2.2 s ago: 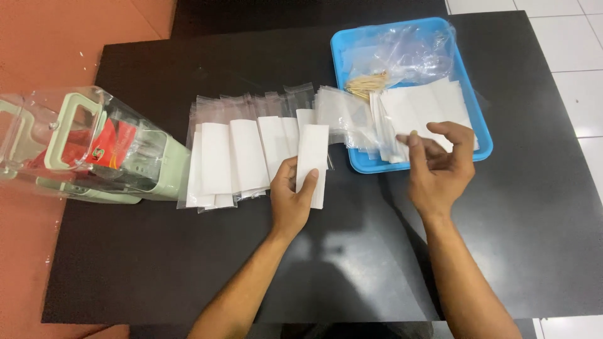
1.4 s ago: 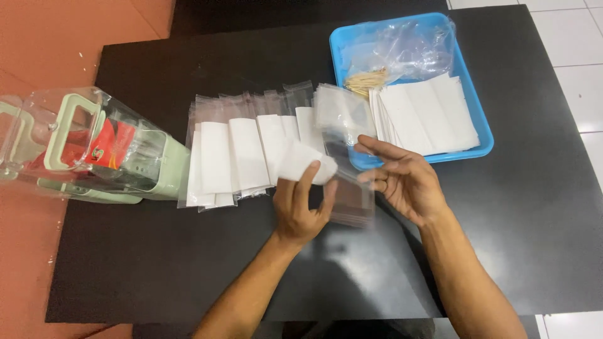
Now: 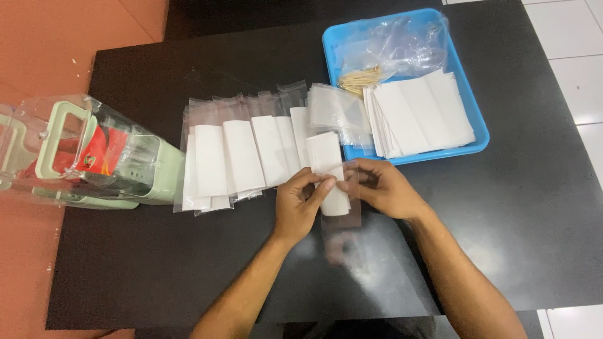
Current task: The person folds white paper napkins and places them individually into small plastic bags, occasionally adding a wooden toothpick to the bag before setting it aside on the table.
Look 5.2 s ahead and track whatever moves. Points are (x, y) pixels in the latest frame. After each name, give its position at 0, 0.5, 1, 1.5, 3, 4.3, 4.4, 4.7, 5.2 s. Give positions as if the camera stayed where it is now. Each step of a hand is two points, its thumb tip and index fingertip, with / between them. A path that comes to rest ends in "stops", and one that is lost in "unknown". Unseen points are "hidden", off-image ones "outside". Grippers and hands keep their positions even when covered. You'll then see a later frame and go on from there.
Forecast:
folded white paper napkin: (328, 173) (386, 127) (389, 122) (371, 132) (363, 169) (336, 213) (336, 211) (335, 214) (328, 230)
small clear plastic bag: (339, 200) (307, 218) (318, 207) (330, 213) (328, 219) (326, 223) (326, 223) (326, 225) (326, 232)
left hand: (330, 180)/(330, 181) (297, 166)/(306, 174) (328, 183)/(317, 156) (342, 191)/(330, 157) (347, 198)/(339, 169) (330, 179)/(335, 180) (329, 178)/(334, 180) (336, 183)/(340, 184) (346, 195)/(351, 194)
right hand: (340, 189)/(333, 174) (394, 143)/(392, 136) (393, 139)/(393, 128) (376, 151)/(381, 136) (378, 150)/(386, 127) (355, 179)/(349, 161) (354, 181)/(347, 162) (352, 194)/(344, 174) (350, 211)/(340, 195)

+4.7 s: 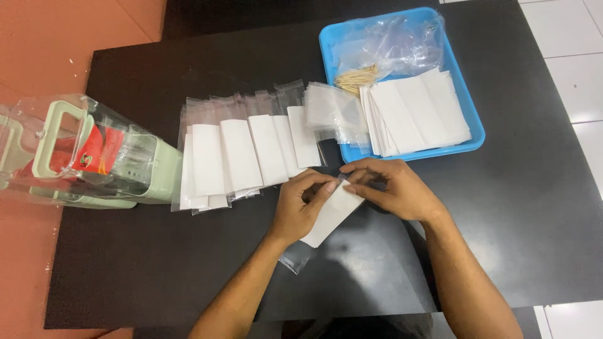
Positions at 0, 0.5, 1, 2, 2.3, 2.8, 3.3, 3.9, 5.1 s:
folded white paper napkin: (332, 213) (325, 228) (320, 246) (317, 200) (315, 200) (314, 201) (317, 198) (325, 199) (317, 200)
small clear plastic bag: (322, 223) (323, 230) (325, 240) (323, 191) (321, 191) (319, 191) (322, 189) (331, 192) (320, 190)
wooden toothpick: hidden hidden hidden hidden hidden (366, 69) (390, 123) (351, 160) hidden
left hand: (332, 182)/(337, 183) (342, 193)/(347, 192) (349, 203)/(352, 199) (326, 181)/(322, 182) (323, 179)/(316, 178) (324, 181)/(316, 179) (325, 179)/(324, 182) (330, 183)/(333, 182) (320, 175)/(313, 184)
right hand: (348, 192)/(341, 173) (347, 210)/(336, 194) (347, 229)/(341, 216) (371, 72)/(368, 69) (368, 73)/(366, 73) (372, 66)/(376, 64) (403, 125)/(406, 116) (367, 153)/(359, 143) (339, 62)/(336, 55)

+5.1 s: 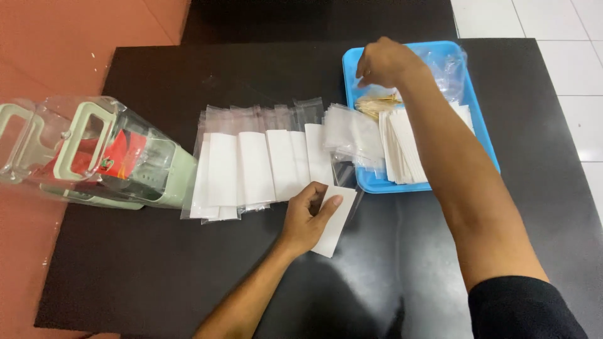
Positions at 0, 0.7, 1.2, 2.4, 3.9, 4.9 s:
folded white paper napkin: (333, 221) (331, 221) (330, 219) (333, 215) (320, 202) (283, 165)
small clear plastic bag: (336, 212) (335, 212) (335, 210) (337, 207) (316, 193) (278, 155)
clear plastic utensil: hidden (365, 81) (399, 24) (359, 165) (306, 151) hidden
left hand: (339, 197)/(330, 205) (336, 196)/(324, 206) (333, 195)/(328, 202) (338, 196)/(333, 197) (307, 177)/(299, 184) (349, 234)/(351, 233)
right hand: (363, 84)/(360, 77) (367, 83)/(363, 78) outside (372, 137)/(385, 117) (329, 210)/(327, 196) (293, 160)/(286, 148)

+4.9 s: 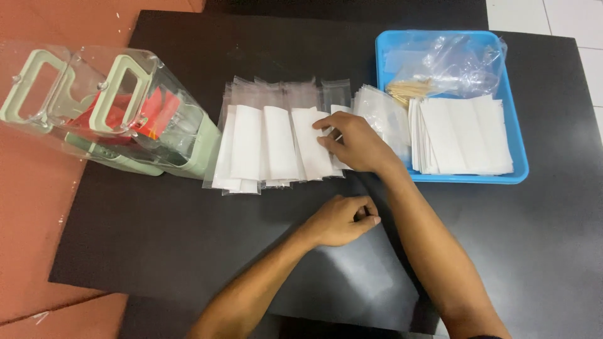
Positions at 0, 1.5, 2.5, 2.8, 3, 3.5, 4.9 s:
folded white paper napkin: (312, 143) (336, 143) stops
small clear plastic bag: (309, 133) (328, 133) stops
folded white paper napkin: hidden (455, 134) (453, 136) (463, 133) (470, 129) (475, 129) (515, 113)
right hand: (323, 139)/(317, 126) (433, 159)/(458, 145) (459, 148)/(463, 146) (480, 144)/(482, 144) (481, 145)/(489, 144) (477, 144)/(503, 129) (517, 134)/(561, 125)

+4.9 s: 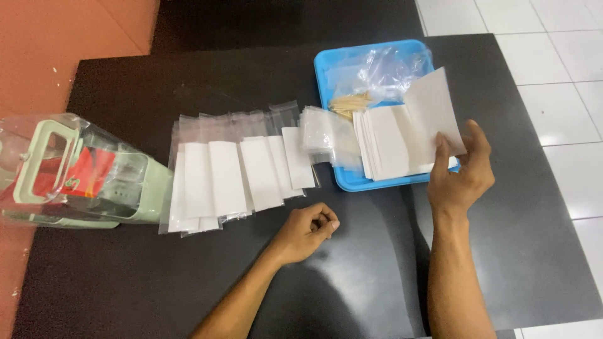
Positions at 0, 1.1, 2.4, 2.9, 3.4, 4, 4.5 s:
folded white paper napkin: (434, 115) (287, 193) (326, 214) (329, 206) (327, 198) (338, 207) (329, 212)
left hand: (334, 223)/(335, 222) (265, 188)/(290, 165) (301, 193)/(299, 171) (305, 194)/(296, 184) (303, 191)/(295, 188) (292, 196)/(309, 196) (327, 220)/(326, 209)
right hand: (441, 133)/(472, 121) (329, 207)/(318, 181) (344, 198)/(333, 173) (347, 201)/(342, 179) (354, 192)/(354, 173) (366, 187)/(362, 188) (360, 190)/(345, 172)

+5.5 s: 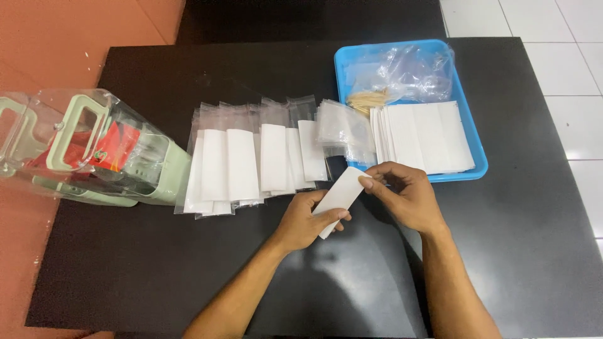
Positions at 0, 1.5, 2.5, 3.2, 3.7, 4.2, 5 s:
folded white paper napkin: (339, 202) (318, 206) (313, 205) (315, 209) (313, 196) (320, 199) (396, 163)
small clear plastic bag: hidden hidden (340, 128) (372, 125) (314, 205) (321, 202) (331, 192)
left hand: (347, 213)/(345, 208) (302, 178)/(306, 191) (318, 185)/(313, 170) (323, 193)/(305, 168) (294, 165)/(321, 169) (325, 177)/(327, 180) (326, 189)/(323, 182)
right hand: (362, 182)/(362, 175) (334, 221)/(335, 226) (354, 129)/(353, 125) (378, 118)/(382, 116) (339, 229)/(323, 227) (337, 206)/(344, 175) (399, 162)/(394, 159)

